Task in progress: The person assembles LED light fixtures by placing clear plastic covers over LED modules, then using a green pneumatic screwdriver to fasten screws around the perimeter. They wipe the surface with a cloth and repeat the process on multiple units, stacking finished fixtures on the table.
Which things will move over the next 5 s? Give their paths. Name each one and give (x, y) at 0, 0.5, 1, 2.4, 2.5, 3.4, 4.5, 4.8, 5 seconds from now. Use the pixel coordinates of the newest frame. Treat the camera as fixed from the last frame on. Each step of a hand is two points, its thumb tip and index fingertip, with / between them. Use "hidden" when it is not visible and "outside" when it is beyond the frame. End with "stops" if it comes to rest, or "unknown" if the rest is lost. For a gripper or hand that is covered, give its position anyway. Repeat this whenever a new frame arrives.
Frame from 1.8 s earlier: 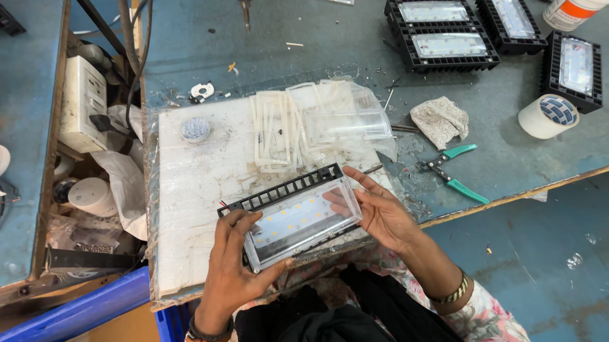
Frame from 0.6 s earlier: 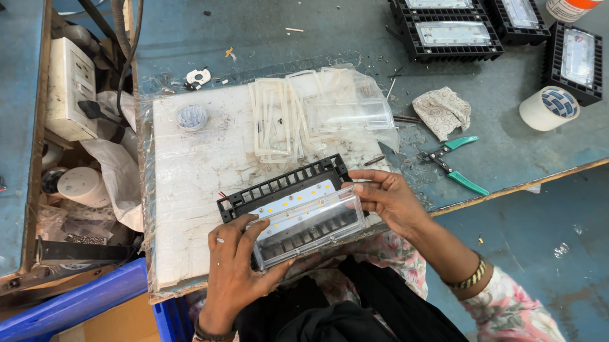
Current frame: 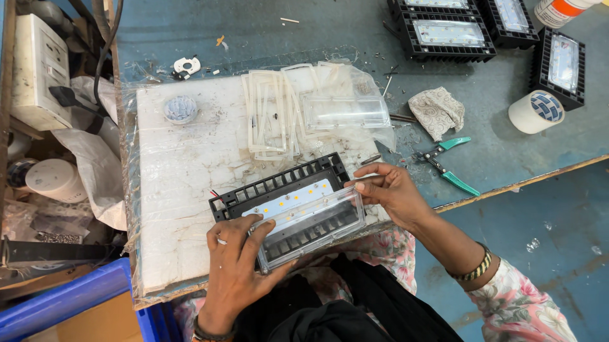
clear plastic cover: (309, 229) (311, 229) (309, 229) (305, 232) (305, 232) (304, 221) stops
left hand: (292, 264)/(268, 223) (289, 262)/(265, 223) (285, 257)/(262, 227) (284, 263)/(262, 226) (285, 263)/(264, 226) (283, 255)/(255, 218) (285, 258)/(253, 220) (286, 258)/(256, 220) (283, 263)/(254, 222)
right hand: (360, 186)/(356, 177) (368, 192)/(362, 170) (369, 195)/(370, 165) (366, 195)/(375, 173) (365, 195)/(375, 174) (365, 204)/(365, 177) (361, 210)/(360, 187) (360, 209)/(362, 189) (368, 208)/(364, 188)

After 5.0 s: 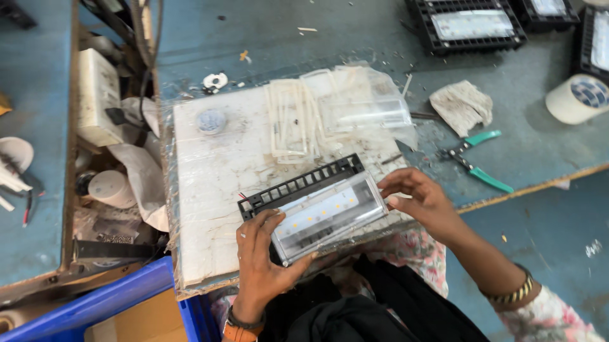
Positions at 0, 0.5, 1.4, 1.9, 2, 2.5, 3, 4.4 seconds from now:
clear plastic cover: (327, 217) (313, 214) stops
left hand: (310, 255)/(281, 216) (298, 254)/(266, 212) (289, 245)/(268, 209) (271, 251)/(237, 207) (252, 252)/(231, 212) (277, 252)/(257, 213) (276, 243)/(263, 223) outside/(276, 269)
right hand: (392, 201)/(388, 182) (358, 226)/(353, 173) (352, 223)/(343, 177) (356, 214)/(345, 176) (358, 213)/(347, 182) (356, 212)/(346, 182) (353, 213)/(343, 186) (369, 207)/(361, 173)

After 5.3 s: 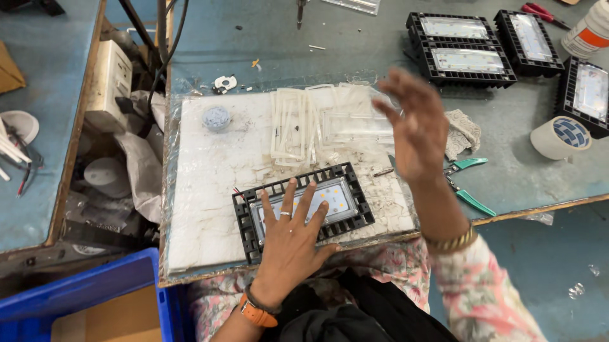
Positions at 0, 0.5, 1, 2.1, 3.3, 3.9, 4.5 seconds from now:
green power screwdriver: (301, 11) (301, 11) hidden (444, 105) (394, 96) (421, 95) (409, 95)
left hand: (335, 249)/(325, 205) (334, 248)/(325, 202) (323, 246)/(327, 200) (319, 241)/(325, 197) stops
right hand: (406, 122)/(406, 81) outside unknown

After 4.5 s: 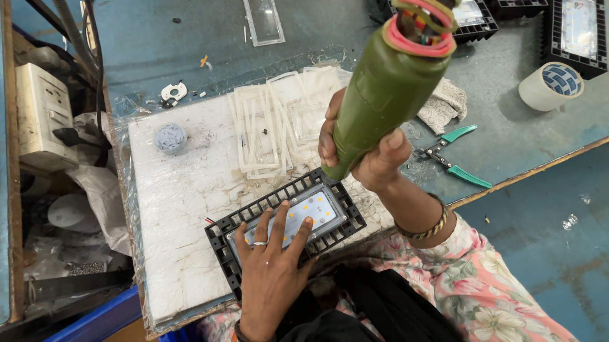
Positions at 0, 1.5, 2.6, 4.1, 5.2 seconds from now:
green power screwdriver: (383, 95) (445, 157) (397, 205) (325, 115) (284, 146)
left hand: (312, 261)/(306, 220) (306, 261)/(301, 219) (299, 252)/(301, 220) (293, 267)/(291, 229) (280, 283)/(263, 246)
right hand: (407, 136)/(335, 114) (506, 198)/(396, 164) (462, 243)/(356, 206) (410, 118)/(309, 123) (380, 138)/(288, 133)

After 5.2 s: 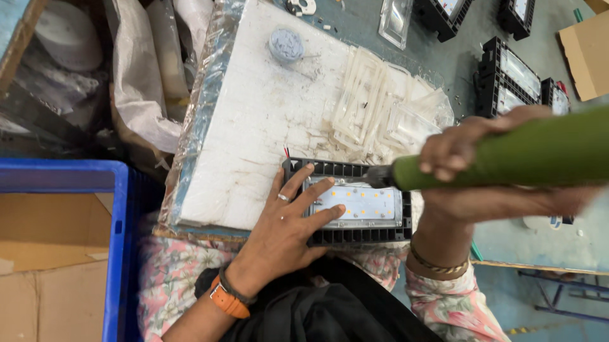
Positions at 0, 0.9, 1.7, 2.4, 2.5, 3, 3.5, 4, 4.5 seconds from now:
green power screwdriver: (504, 156) (491, 239) (503, 122) (485, 112) (486, 112) (513, 108) (492, 210) (473, 214) (488, 250)
right hand: outside/(500, 144) outside/(503, 220) (583, 161)/(458, 119) (559, 150)/(433, 112) (558, 153)/(431, 109) (574, 150)/(455, 109) (597, 261)/(468, 196) (583, 264)/(449, 202) (579, 309)/(446, 227)

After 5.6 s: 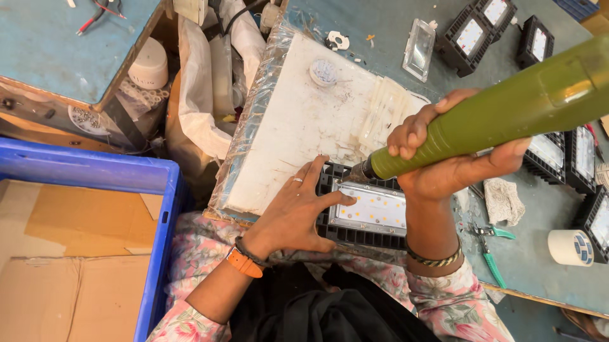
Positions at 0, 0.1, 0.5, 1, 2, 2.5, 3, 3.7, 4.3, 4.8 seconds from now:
green power screwdriver: (490, 118) (485, 119) (479, 125) (483, 130) (480, 207) (478, 224) (521, 220) (500, 238) (572, 137) (533, 133)
left hand: (330, 246)/(351, 199) (330, 245)/(352, 199) (333, 245)/(352, 198) (336, 242)/(354, 194) (335, 241)/(361, 194) (334, 240)/(360, 195) (358, 253)/(382, 190) (352, 244)/(383, 186) (353, 248)/(387, 193) (354, 243)/(388, 186)
right hand: (542, 152)/(440, 121) (541, 158)/(440, 123) (543, 165)/(444, 126) (507, 170)/(426, 128) (573, 261)/(466, 195) (544, 257)/(441, 206) (605, 280)/(503, 208) (605, 285)/(497, 218) outside/(524, 138) (586, 169)/(487, 135)

